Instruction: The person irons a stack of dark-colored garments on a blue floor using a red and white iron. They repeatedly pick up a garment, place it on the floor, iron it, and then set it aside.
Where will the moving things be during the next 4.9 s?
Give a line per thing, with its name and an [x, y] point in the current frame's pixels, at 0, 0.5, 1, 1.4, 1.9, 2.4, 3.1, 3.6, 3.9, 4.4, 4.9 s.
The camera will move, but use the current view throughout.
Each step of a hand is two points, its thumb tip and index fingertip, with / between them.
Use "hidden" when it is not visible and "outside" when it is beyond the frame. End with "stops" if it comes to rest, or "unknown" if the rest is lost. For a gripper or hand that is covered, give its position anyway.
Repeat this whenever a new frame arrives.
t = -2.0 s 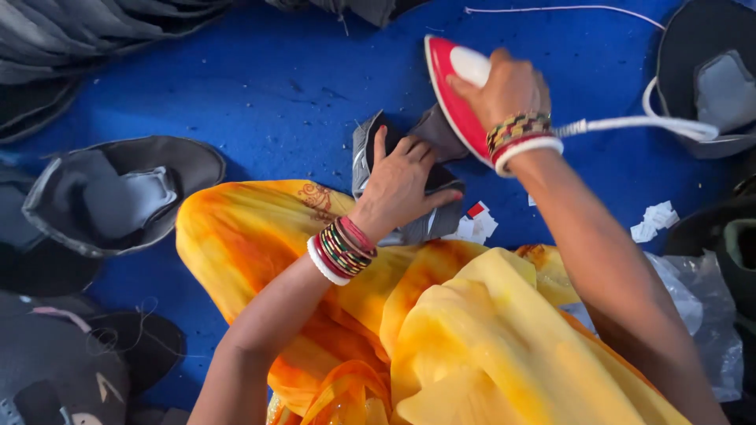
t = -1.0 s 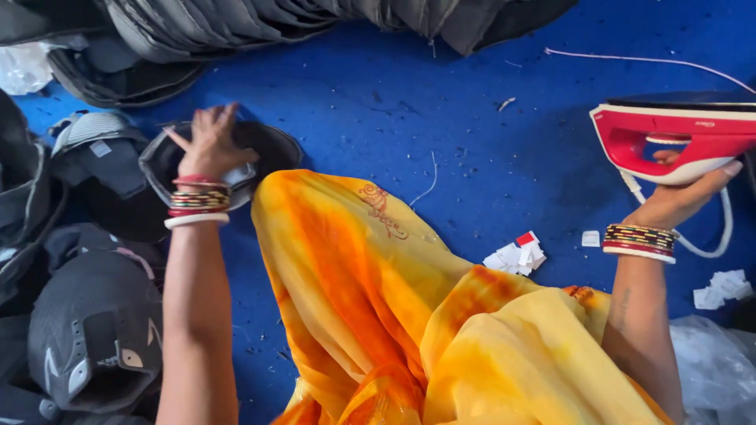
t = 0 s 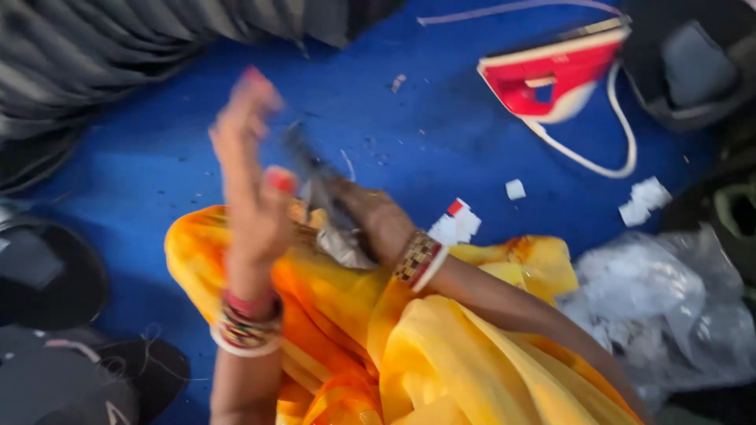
red and white iron: [553, 73] [553, 73] [553, 73] [553, 73] [553, 73] [451, 137] [429, 152] [435, 160] [428, 128] [572, 85] [596, 124]
dark grey shoe upper: [325, 201] [392, 175] [384, 180] [381, 185] [381, 190] [375, 194] [377, 203] [384, 195] [379, 194] hidden hidden
small white label: [515, 189] [515, 189] [521, 189] [425, 141] [426, 144] [423, 149] hidden hidden hidden hidden hidden
left hand: [288, 171]/[262, 100] [414, 183]/[422, 152] [411, 183]/[419, 152] [410, 189]/[419, 145] [414, 191]/[417, 149] [415, 195]/[417, 151] [414, 196]/[397, 163] [412, 191]/[378, 154] [407, 184]/[367, 137] outside outside
right hand: [355, 228]/[331, 185] [560, 187]/[559, 172] [525, 192]/[530, 186] [432, 137]/[436, 134] [523, 141]/[568, 131] [434, 141]/[471, 135] [418, 151]/[455, 140] [427, 167]/[453, 145] [413, 120]/[447, 104] [633, 109]/[600, 81] [648, 157]/[607, 137]

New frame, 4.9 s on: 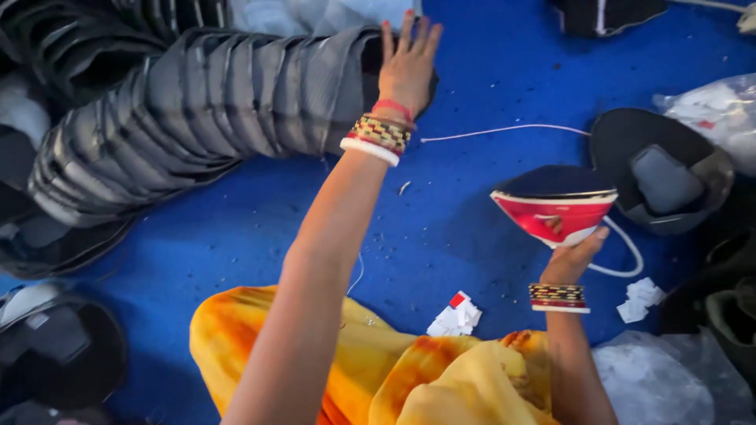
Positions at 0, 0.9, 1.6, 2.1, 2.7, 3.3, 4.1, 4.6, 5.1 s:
red and white iron: [555, 207] [543, 197] [543, 197] [543, 197] [543, 197] [543, 197] [502, 194] [434, 205] [415, 218]
dark grey shoe upper: [384, 83] [394, 171] [370, 254] [367, 249] [369, 259] [375, 266] [377, 267] [377, 272] [374, 273]
small white label: hidden hidden hidden hidden [616, 299] [414, 216] [416, 223] [416, 225] hidden
left hand: [418, 66]/[437, 22] [331, 151]/[319, 147] [380, 261]/[400, 234] [385, 253]/[406, 230] [385, 253]/[402, 228] [386, 257]/[408, 221] [390, 262]/[409, 228] [386, 262]/[395, 245] [385, 265]/[393, 248]
right hand: [607, 235]/[572, 217] [404, 240]/[426, 200] [450, 225]/[441, 204] [622, 302]/[638, 303] [629, 299]/[631, 298] [418, 213]/[422, 211] [499, 192]/[517, 183] [415, 200]/[449, 188] [400, 215]/[431, 203]

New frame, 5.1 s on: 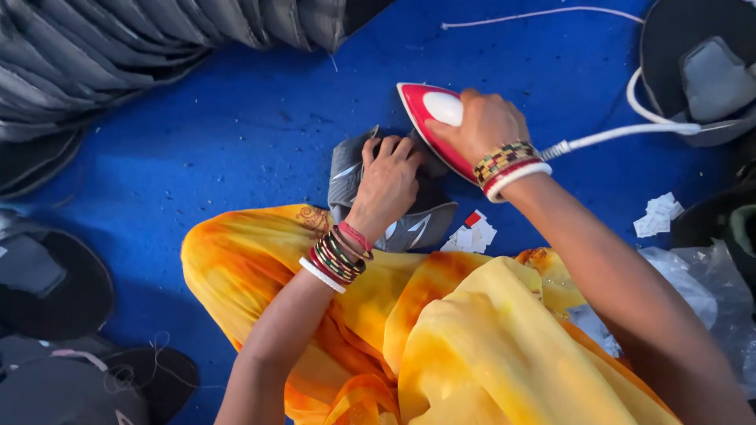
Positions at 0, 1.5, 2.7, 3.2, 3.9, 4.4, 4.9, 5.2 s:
red and white iron: [446, 126] [618, 122] [625, 99] [625, 99] [625, 99] [625, 99] [530, 110] [481, 120]
dark grey shoe upper: [345, 20] outside [409, 168] [395, 167] [396, 181] [397, 183] stops
small white label: hidden hidden hidden [646, 218] [458, 132] [456, 131] [456, 138] [453, 138]
left hand: [411, 182]/[420, 162] outside [450, 182]/[464, 148] [438, 179]/[454, 149] [435, 194]/[450, 140] stops
right hand: [430, 123]/[465, 109] [681, 155]/[651, 131] [504, 141]/[503, 106] [650, 218]/[663, 218] [460, 129]/[463, 118] [533, 157]/[565, 156] [513, 106]/[544, 105] [459, 117]/[498, 103]

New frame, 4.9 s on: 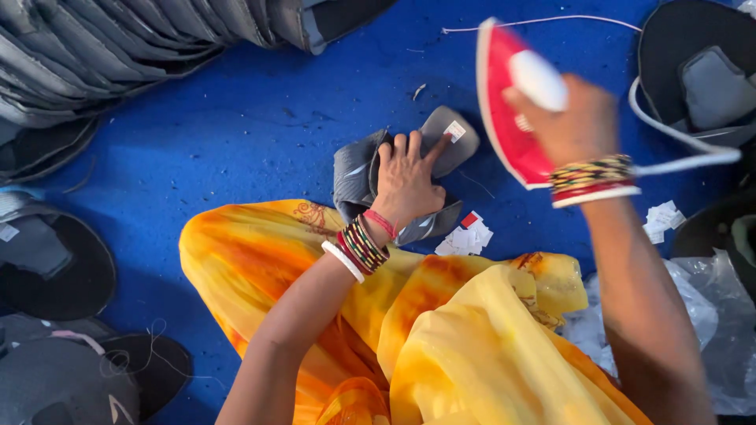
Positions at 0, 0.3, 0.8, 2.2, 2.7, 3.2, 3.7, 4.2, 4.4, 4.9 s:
red and white iron: [529, 104] [479, 113] [461, 132] [600, 103] [620, 94] stops
dark grey shoe upper: [337, 20] [337, 20] [337, 20] [337, 20] outside [403, 143] [407, 164] stops
left hand: [436, 189]/[448, 132] [436, 191]/[443, 131] [431, 191]/[423, 155] outside outside [460, 200]/[430, 143] [438, 171]/[451, 147] [442, 176]/[455, 147] [441, 176]/[455, 147] [438, 175]/[448, 146]
right hand: [512, 99]/[545, 98] [457, 110]/[498, 96] [441, 132]/[472, 117] [657, 127]/[604, 118] [641, 184]/[634, 182] [404, 170]/[385, 144] [574, 190]/[579, 161] [625, 345]/[625, 341] [658, 352]/[661, 348] [650, 358]/[654, 351]

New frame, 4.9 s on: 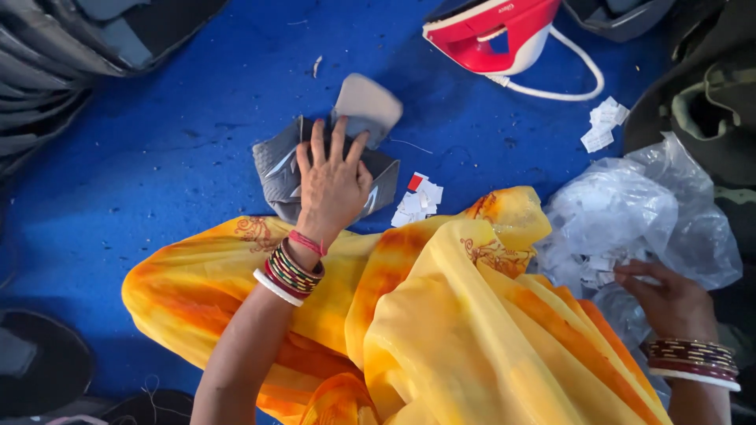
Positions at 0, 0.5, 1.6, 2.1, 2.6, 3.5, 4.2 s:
red and white iron: [494, 35] [494, 35] [502, 41] [388, 97] [382, 121] [369, 10] [505, 51]
dark grey shoe upper: [328, 162] [333, 168] [335, 178] [330, 185] [334, 184] [330, 183] hidden
dark grey shoe upper: [148, 28] [148, 28] [148, 28] [148, 28] [148, 28] [148, 28] outside
small white label: hidden [421, 151] [369, 116] [363, 126] [363, 126] [365, 125] hidden
left hand: [361, 166]/[362, 132] [369, 174]/[365, 134] [376, 174]/[365, 120] [372, 182]/[361, 131] [373, 181]/[358, 150] [338, 169]/[285, 121] outside
right hand: [623, 280]/[627, 271] [428, 150]/[419, 134] [504, 67]/[524, 54] [369, 104]/[407, 77] [366, 123]/[402, 99] [353, 3]/outside [577, 81]/[549, 77]

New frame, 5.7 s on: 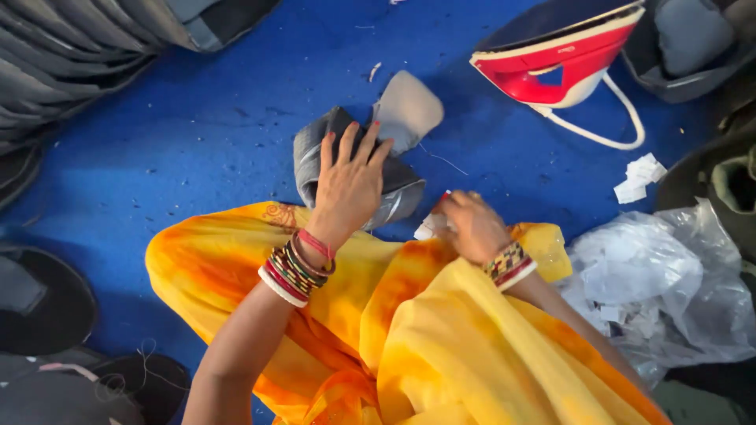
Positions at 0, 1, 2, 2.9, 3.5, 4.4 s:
red and white iron: [558, 59] [558, 59] [558, 59] [456, 98] [426, 104] [415, 74]
dark grey shoe upper: [360, 159] [362, 165] [360, 163] [362, 171] [364, 173] [368, 177]
small white label: hidden [460, 201] [418, 103] [417, 111] hidden hidden
left hand: [375, 170]/[386, 138] [384, 177]/[392, 132] [402, 166]/[408, 104] [403, 170]/[406, 108] [401, 175]/[395, 134] [398, 186]/[332, 105]
right hand: [439, 225]/[439, 212] [466, 200]/[460, 196] [420, 105]/[431, 101] [431, 99]/[467, 77] [403, 104]/[441, 83] [394, 65]/[430, 47]

